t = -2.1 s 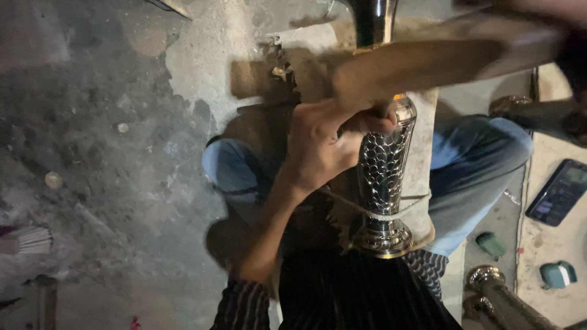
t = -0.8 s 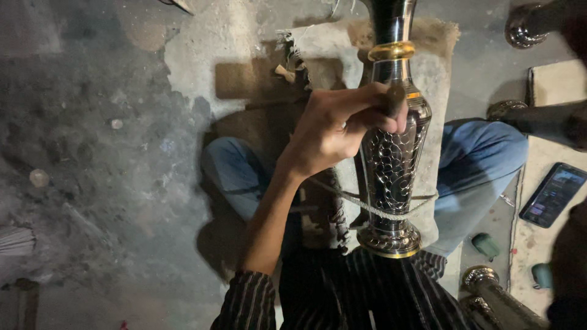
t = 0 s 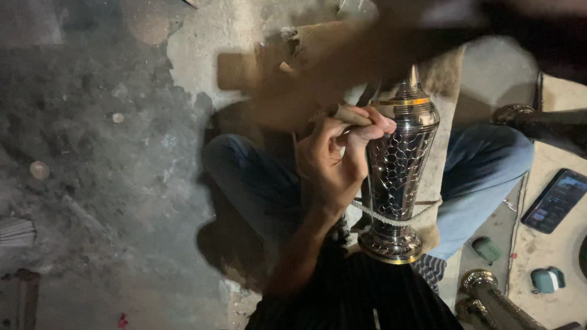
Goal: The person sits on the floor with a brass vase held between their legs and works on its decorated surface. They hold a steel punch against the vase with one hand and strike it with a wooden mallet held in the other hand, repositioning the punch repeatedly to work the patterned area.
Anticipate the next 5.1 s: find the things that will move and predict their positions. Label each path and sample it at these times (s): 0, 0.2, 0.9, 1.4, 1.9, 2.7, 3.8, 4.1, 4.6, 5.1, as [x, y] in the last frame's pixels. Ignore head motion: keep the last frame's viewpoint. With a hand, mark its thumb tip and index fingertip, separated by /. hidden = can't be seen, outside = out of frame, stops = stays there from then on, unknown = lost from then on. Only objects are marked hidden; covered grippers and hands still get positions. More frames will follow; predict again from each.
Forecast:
steel punch: [353, 116] [351, 122] [350, 121] [354, 119] [304, 112] [230, 91] [253, 86] stops
wooden stick mallet: [376, 62] [379, 70] [332, 76] [312, 43] [398, 41] hidden [438, 198] stops
left hand: [363, 120]/[366, 126] [366, 127]/[364, 132] [368, 123]/[373, 123] [372, 121]/[377, 130] [311, 124]/[299, 114] [236, 77]/[230, 72] [257, 86]/[257, 55] [258, 88]/[258, 54] [257, 86]/[258, 51] [261, 85]/[261, 45]
right hand: [471, 67]/[496, 21] [472, 67]/[495, 18] [472, 67]/[488, 10] [469, 71]/[478, 14] [487, 76]/[500, 13] [413, 167]/[415, 165] [201, 254]/[208, 218] [207, 252]/[216, 220] [215, 254]/[213, 229] [220, 256]/[209, 231]

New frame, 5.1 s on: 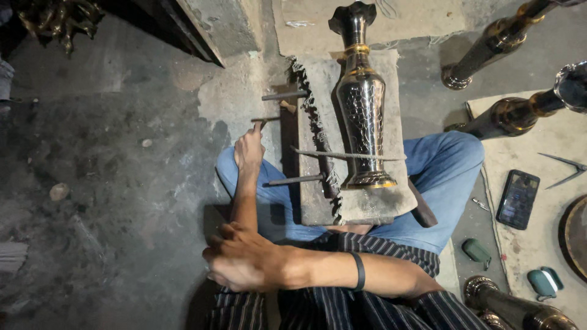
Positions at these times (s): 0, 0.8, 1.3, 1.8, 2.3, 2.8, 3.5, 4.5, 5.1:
steel punch: [261, 126] [265, 125] [266, 127] [237, 137] [332, 105] [391, 110] [398, 120] [394, 122] [389, 125]
wooden stick mallet: [421, 205] [421, 205] [421, 205] [424, 206] [426, 207] [429, 208] [459, 90] [466, 106] [478, 90]
left hand: [265, 124]/[267, 95] [271, 131]/[275, 92] [269, 129]/[272, 101] [256, 124]/[247, 117] [338, 127]/[335, 119] [382, 122]/[393, 102] [380, 127]/[396, 105] [379, 130]/[389, 114] [369, 134]/[388, 111]
right hand: [214, 283]/[205, 258] [205, 272]/[213, 251] [219, 282]/[211, 266] [387, 219]/[395, 197] [411, 238]/[421, 232] [426, 204]/[417, 196] [496, 109]/[487, 96] [489, 103]/[488, 105] [492, 104]/[488, 99]

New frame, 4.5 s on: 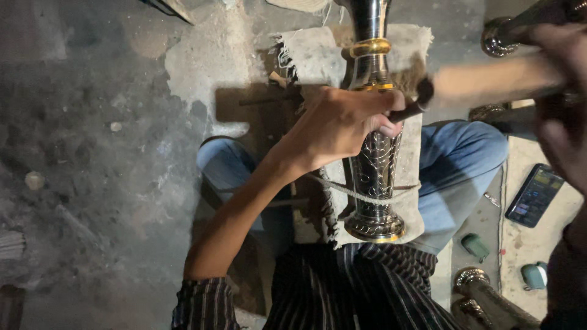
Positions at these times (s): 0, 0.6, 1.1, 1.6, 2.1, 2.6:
steel punch: [409, 111] [404, 112] [397, 115] [358, 122] [342, 136] [373, 105]
wooden stick mallet: [504, 79] [526, 60] [548, 41] [404, 39] [377, 88] [501, 103]
left hand: [390, 116]/[404, 102] [377, 118]/[403, 98] [374, 122]/[399, 104] [362, 130]/[367, 130] [357, 130]/[348, 130] [382, 131]/[380, 124]
right hand: [535, 76]/[533, 76] [539, 77]/[535, 67] [521, 71]/[528, 51] [466, 63]/[470, 30] [429, 77]/[420, 42] [448, 117]/[486, 89]

